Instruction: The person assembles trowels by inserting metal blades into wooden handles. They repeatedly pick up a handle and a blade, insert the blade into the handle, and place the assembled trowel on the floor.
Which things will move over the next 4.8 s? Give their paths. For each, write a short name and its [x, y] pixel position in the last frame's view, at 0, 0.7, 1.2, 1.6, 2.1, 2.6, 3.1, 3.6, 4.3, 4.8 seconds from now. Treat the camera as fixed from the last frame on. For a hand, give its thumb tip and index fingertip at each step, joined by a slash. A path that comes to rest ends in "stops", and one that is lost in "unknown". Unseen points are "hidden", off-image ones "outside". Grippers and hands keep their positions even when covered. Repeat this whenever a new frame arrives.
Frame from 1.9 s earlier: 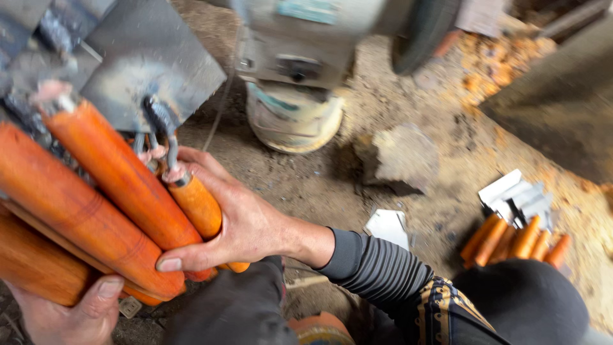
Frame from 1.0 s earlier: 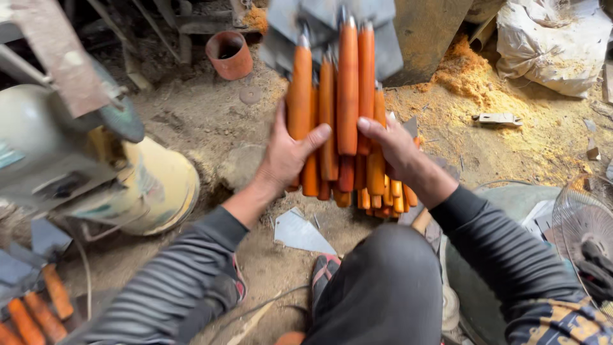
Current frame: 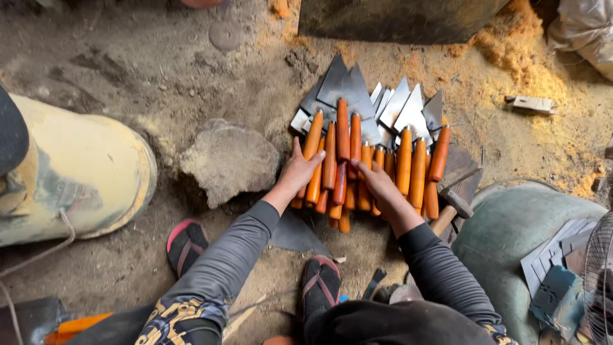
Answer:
large bundle of orange-handled trowels: [335, 144] [350, 154] stops
small bundle of orange-handled trowels: outside outside outside outside outside outside outside [582, 170] [428, 106] [384, 97]
left hand: [322, 154]/[293, 139] [186, 173]/[157, 152] [103, 340]/[99, 331] outside outside outside outside outside [439, 158]/[412, 145] [392, 112]/[378, 129]
right hand: [356, 160]/[353, 165] [286, 279]/[281, 257] [339, 270]/[346, 254] outside/[196, 334] outside outside outside outside [448, 147]/[437, 156] [408, 132]/[407, 145]

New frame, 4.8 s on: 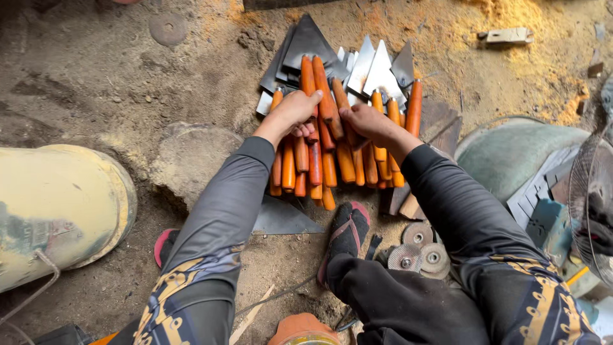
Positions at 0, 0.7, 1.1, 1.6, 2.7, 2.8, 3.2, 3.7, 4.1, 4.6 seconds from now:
loose steel trowel blade: [283, 219] [283, 219] [283, 219] [283, 219] [273, 220] [273, 218] [271, 245] [228, 161] [213, 156] [224, 160]
trowel with red-orange handle: hidden [277, 64] [179, 176] [142, 248] [200, 178] [199, 176] [195, 181] [196, 177] [198, 174] [191, 181]
left hand: [321, 94]/[314, 115] [266, 114]/[248, 128] [176, 228]/[178, 249] outside [229, 214]/[226, 217] [229, 214]/[228, 216] [217, 215]/[212, 216] [219, 208]/[215, 213] [219, 211]/[216, 213] [172, 212]/[165, 209]
right hand: [344, 111]/[351, 123] [419, 328]/[421, 326] [382, 286]/[407, 289] [387, 317]/[399, 308] [291, 238]/[299, 211] [291, 238]/[299, 211] [302, 246]/[290, 238] [244, 189]/[244, 191] [225, 183]/[228, 183] [248, 193]/[259, 199]

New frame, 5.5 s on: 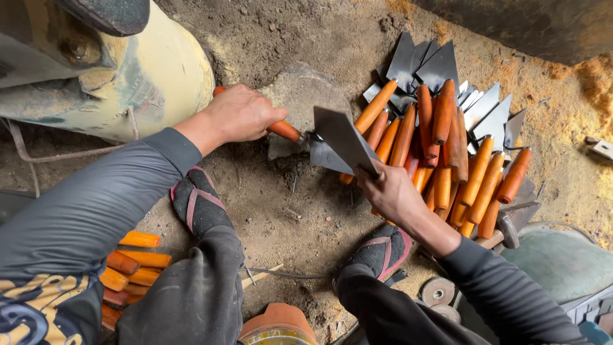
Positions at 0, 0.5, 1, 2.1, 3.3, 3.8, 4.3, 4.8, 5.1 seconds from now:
large bundle of orange-handled trowels: [402, 134] [402, 134] [402, 134] [402, 134] [402, 134] [402, 157] [456, 169] [501, 174] [501, 174]
loose steel trowel blade: [344, 139] [344, 152] [427, 150] [556, 296] outside outside outside outside outside
flat grey stone: [305, 103] [305, 103] [305, 103] [305, 103] [305, 103] [305, 103] [305, 103] [305, 103] [320, 145]
trowel with red-orange handle: [302, 139] [303, 142] [296, 160] [209, 222] [299, 240] stops
trowel with reddish-brown handle: [385, 113] [385, 113] [385, 113] [385, 113] [385, 113] [385, 113] [422, 134] [478, 169] [478, 169]
left hand: [266, 121]/[272, 115] [281, 116]/[273, 116] [253, 158]/[257, 147] [201, 243]/[188, 247] [244, 99]/[224, 76] [366, 171]/[342, 156] [432, 192]/[398, 176] [265, 57]/[266, 58] [265, 98]/[267, 103]
right hand: [367, 180]/[362, 171] [363, 185]/[361, 184] [382, 192]/[376, 201] [406, 229]/[399, 242] [451, 234]/[434, 237] [474, 267]/[457, 273] [474, 265]/[455, 268] [470, 263]/[456, 271] [465, 262]/[455, 262]

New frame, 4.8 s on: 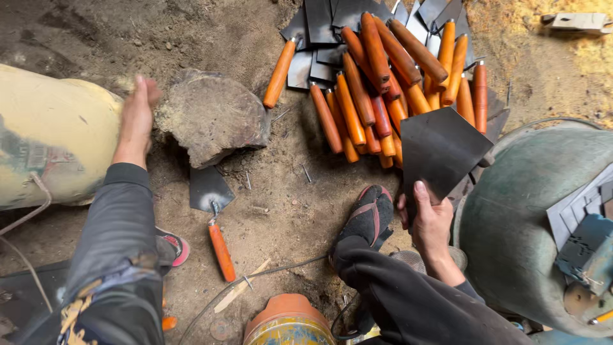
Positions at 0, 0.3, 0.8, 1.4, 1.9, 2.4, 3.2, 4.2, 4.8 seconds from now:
loose steel trowel blade: [441, 149] [435, 154] [404, 151] [410, 137] [419, 129] [422, 130] [395, 143] [358, 154] [382, 146]
flat grey stone: [211, 115] [231, 132] [294, 148] stops
trowel with red-orange handle: [213, 218] [213, 218] [213, 218] [169, 186] [232, 97] stops
trowel with light orange handle: [292, 41] [292, 41] [292, 41] [292, 41] [292, 41] [322, 37] [315, 139] [329, 147] [299, 139]
left hand: [141, 78]/[155, 77] [177, 112]/[191, 114] [239, 189]/[229, 182] [184, 215]/[185, 208] [245, 115]/[220, 108] [333, 56]/[326, 61] [339, 184]/[333, 187] [345, 190]/[337, 186] [257, 137]/[260, 134]
right hand: [420, 183]/[413, 195] [417, 183]/[410, 188] [388, 184]/[381, 198] [392, 175]/[384, 189] [401, 165]/[390, 179] [407, 167]/[398, 181] [376, 167]/[367, 176] [364, 187]/[367, 190] [378, 186]/[376, 200]

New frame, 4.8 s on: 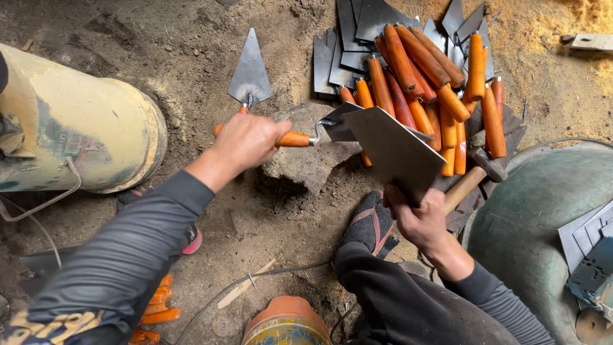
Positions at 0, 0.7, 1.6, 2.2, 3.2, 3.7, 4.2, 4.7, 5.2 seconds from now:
loose steel trowel blade: [396, 150] [364, 143] [417, 139] [424, 148] [413, 139] [360, 149] [388, 143] [368, 138] [366, 144]
trowel with light orange handle: [316, 139] [321, 138] [219, 98] [241, 97] [239, 103] stops
trowel with reddish-brown handle: [342, 89] [342, 89] [342, 89] [342, 89] [317, 130] [327, 150] [339, 140] [322, 137] [323, 139]
left hand: [274, 136]/[277, 133] [281, 125]/[284, 123] [241, 141]/[234, 140] [249, 95]/[227, 83] [329, 153]/[324, 155] [342, 171]/[338, 182] [336, 171]/[331, 175] [298, 139]/[297, 134] [300, 132]/[299, 131]
right hand: [390, 190]/[387, 203] [377, 180]/[374, 167] [398, 178]/[389, 197] [410, 183]/[401, 204] [398, 178]/[391, 193] [370, 192]/[368, 188] [385, 186]/[385, 203] [390, 185]/[382, 161] [390, 192]/[388, 182]

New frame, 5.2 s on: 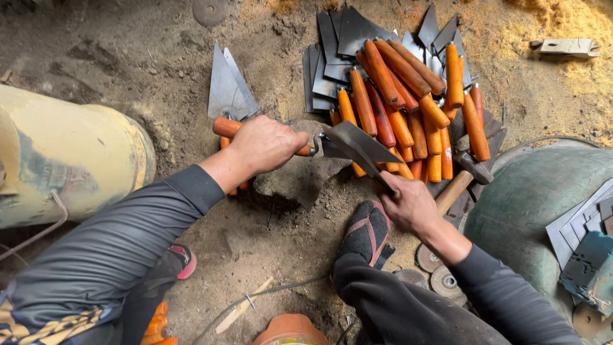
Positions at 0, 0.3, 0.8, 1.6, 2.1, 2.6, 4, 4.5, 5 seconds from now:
loose steel trowel blade: [356, 150] [356, 154] [378, 150] [446, 128] [440, 132] [362, 142] [368, 168] stops
trowel with reddish-brown handle: [314, 148] [314, 148] [227, 81] [223, 121] stops
trowel with orange handle: [369, 42] [369, 42] [369, 42] [369, 42] [328, 45] [318, 132] [319, 158] stops
left hand: [291, 142]/[290, 141] [292, 142]/[291, 141] [231, 109]/[221, 107] [362, 58]/[347, 65] [343, 93]/[329, 93] [339, 169]/[331, 171] [293, 142]/[294, 141] [293, 138]/[295, 138] [295, 135]/[295, 133]
right hand: [383, 195]/[381, 186] [386, 195]/[379, 177] [383, 191]/[385, 193] [429, 170]/[421, 190] [420, 168]/[411, 193] [369, 182]/[366, 177] [398, 205]/[392, 191] [397, 204]/[393, 192] [399, 207]/[392, 186]

